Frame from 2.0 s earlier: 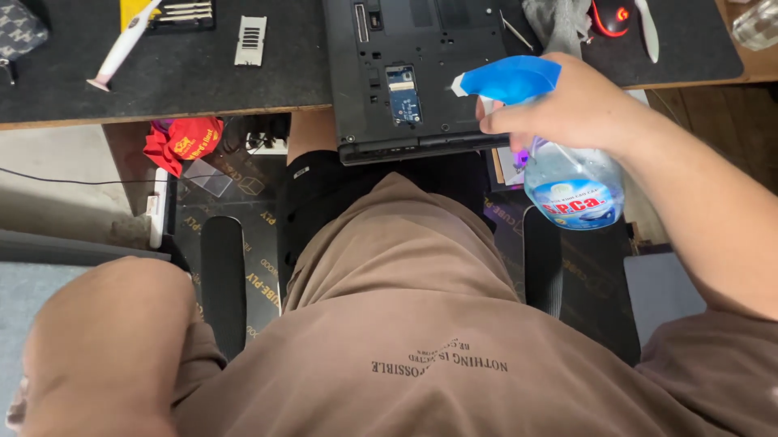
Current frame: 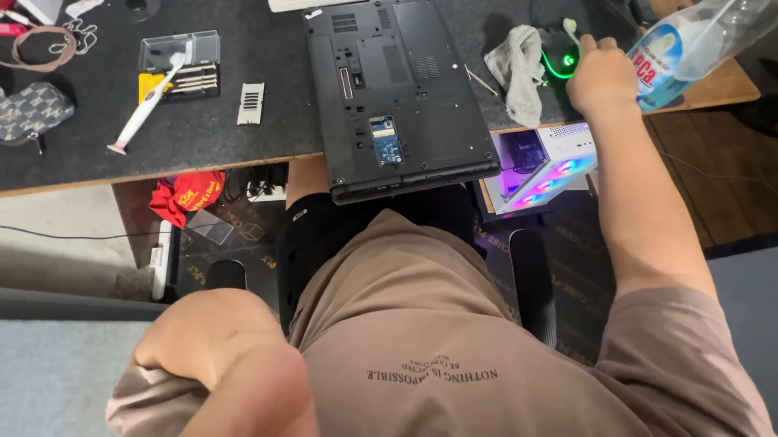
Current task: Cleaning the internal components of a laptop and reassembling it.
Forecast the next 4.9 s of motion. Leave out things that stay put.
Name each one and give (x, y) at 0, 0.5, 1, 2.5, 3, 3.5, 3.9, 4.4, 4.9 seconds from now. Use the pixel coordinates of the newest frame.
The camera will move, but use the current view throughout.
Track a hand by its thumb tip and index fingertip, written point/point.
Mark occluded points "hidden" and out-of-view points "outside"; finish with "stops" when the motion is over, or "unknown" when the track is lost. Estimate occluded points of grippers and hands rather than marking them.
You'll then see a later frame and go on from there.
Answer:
white and pink toothbrush with suction base: (146, 106) (146, 106) (146, 106) (449, 105) (407, 115) (408, 117) (422, 123) (414, 141) (434, 160)
white and green toothbrush: (580, 51) (604, 24) (587, 53) (584, 71) stops
right hand: (589, 67)/(591, 49) (604, 39)/(610, 19) (594, 55)/(592, 37) (455, 121)/(445, 114) (413, 121)/(404, 119) (414, 132)/(399, 129) (432, 129)/(417, 126) (432, 164)/(412, 146) (445, 171)/(422, 158)

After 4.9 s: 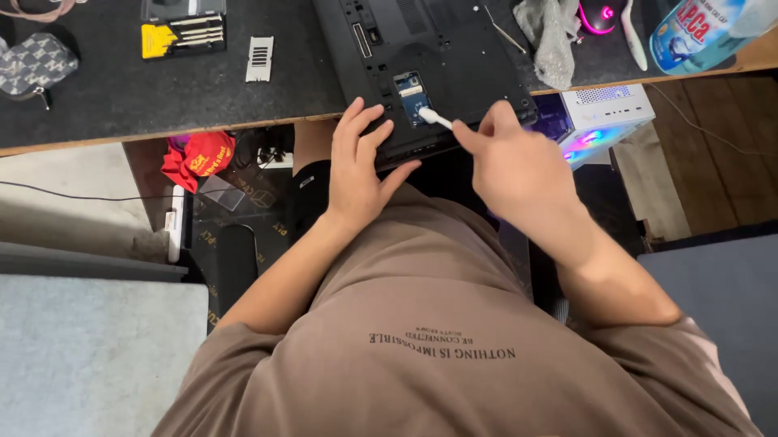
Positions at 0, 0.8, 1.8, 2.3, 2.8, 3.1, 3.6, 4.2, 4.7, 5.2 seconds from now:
white and pink toothbrush with suction base: (462, 131) (454, 69) (464, 60) (445, 70) (416, 113) (418, 124) (413, 78) (458, 78) (471, 114) (481, 124)
left hand: (419, 160)/(390, 122) (404, 172)/(393, 132) (400, 166)/(385, 127) (402, 164)/(386, 126) (388, 168)/(371, 122) (389, 166)/(369, 123) stops
right hand: (479, 140)/(454, 126) (492, 75)/(449, 75) (472, 77)/(444, 68) (451, 93)/(434, 79) (430, 127)/(410, 98) (426, 134)/(409, 106) (431, 90)/(411, 72) (475, 96)/(446, 74) (485, 127)/(464, 101) (496, 140)/(469, 118)

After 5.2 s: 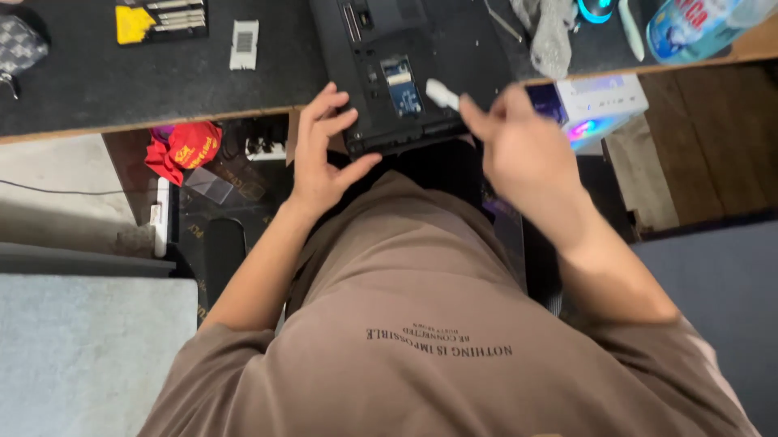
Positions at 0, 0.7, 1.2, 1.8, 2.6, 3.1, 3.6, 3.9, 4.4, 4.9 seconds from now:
white and pink toothbrush with suction base: (474, 113) (462, 133) (416, 104) (418, 124) (419, 103) (386, 179) (424, 140) (425, 135) (422, 117) (439, 131)
black laptop: (413, 41) (412, 37) (413, 40) (414, 42) (414, 25) (413, 33) (406, 37) (413, 33) stops
left hand: (377, 156)/(353, 113) (379, 152)/(355, 109) (380, 156)/(347, 115) (382, 154)/(353, 119) (392, 139)/(385, 116) (403, 130)/(409, 122) (408, 134)/(411, 106) (393, 145)/(374, 101) (391, 150)/(373, 111) (391, 150)/(375, 108)
right hand: (489, 130)/(462, 106) (471, 161)/(447, 130) (439, 130)/(409, 105) (433, 135)/(408, 118) (411, 138)/(397, 96) (436, 284)/(408, 187) (426, 166)/(436, 155) (436, 162)/(423, 147) (406, 167)/(424, 172) (447, 158)/(439, 180)

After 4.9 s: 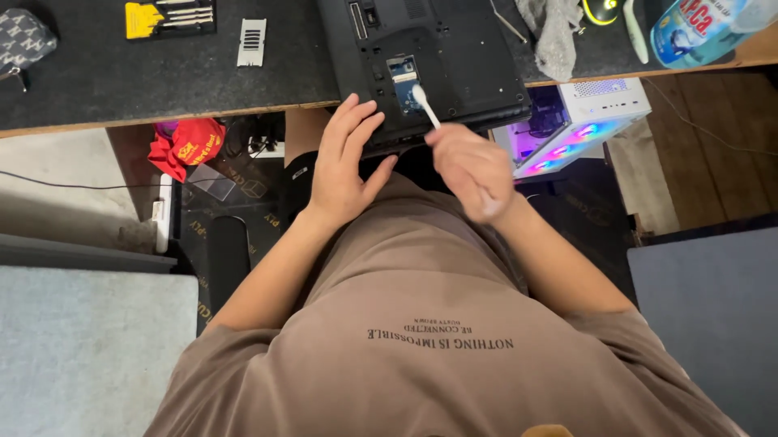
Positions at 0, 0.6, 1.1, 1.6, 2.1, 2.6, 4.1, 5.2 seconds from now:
white and pink toothbrush with suction base: (444, 136) (435, 137) (441, 114) (411, 115) (428, 88) (421, 90) (461, 104) (451, 101)
left hand: (397, 155)/(382, 114) (396, 158)/(383, 118) (394, 161)/(384, 121) (396, 164)/(385, 124) (396, 166)/(386, 125) (394, 167)/(388, 125) (391, 166)/(378, 133) (389, 168)/(377, 135)
right hand: (451, 163)/(444, 184) (462, 157)/(438, 179) (441, 128)/(429, 108) (417, 121)/(409, 106) (427, 104)/(418, 86) (421, 103)/(410, 92) (467, 110)/(455, 96) (443, 109)/(438, 102)

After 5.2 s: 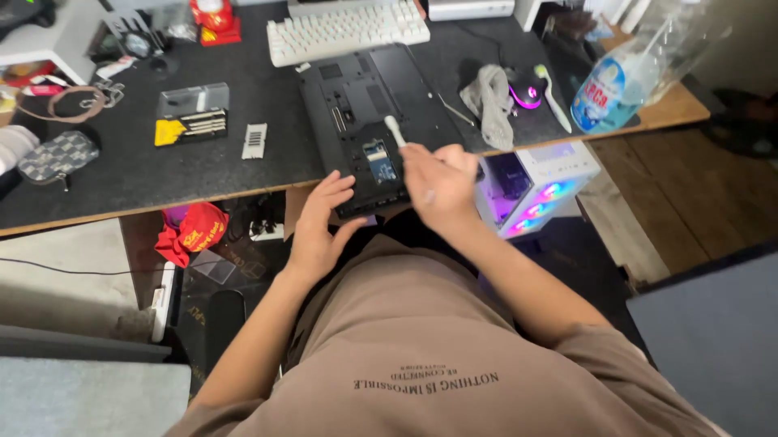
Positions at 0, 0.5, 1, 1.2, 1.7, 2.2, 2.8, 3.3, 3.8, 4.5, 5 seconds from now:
white and pink toothbrush with suction base: (408, 157) (367, 166) (384, 158) (362, 154) (377, 196) (370, 186) (386, 183) (414, 174) (399, 163) (405, 191) (422, 190)
right hand: (403, 163)/(399, 158) (371, 166)/(367, 160) (378, 162)/(373, 157) (365, 168)/(358, 161) (378, 199)/(369, 189) (374, 197)/(366, 185) (397, 193)/(387, 178) (416, 177)/(406, 168) (408, 174)/(396, 163) (411, 192)/(398, 185) (438, 197)/(428, 219)

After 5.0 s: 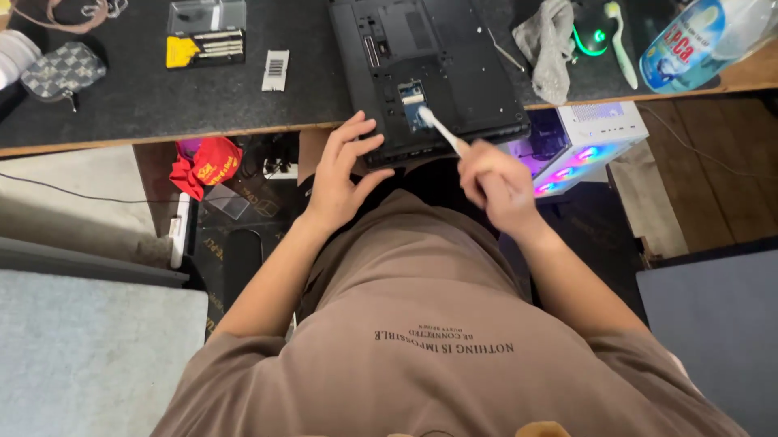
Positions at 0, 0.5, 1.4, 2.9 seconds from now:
white and pink toothbrush with suction base: (462, 148) (447, 150) (447, 123) (427, 105)
right hand: (478, 158)/(464, 181) (462, 158)/(454, 190) (447, 133)/(441, 107) (431, 104)/(417, 97)

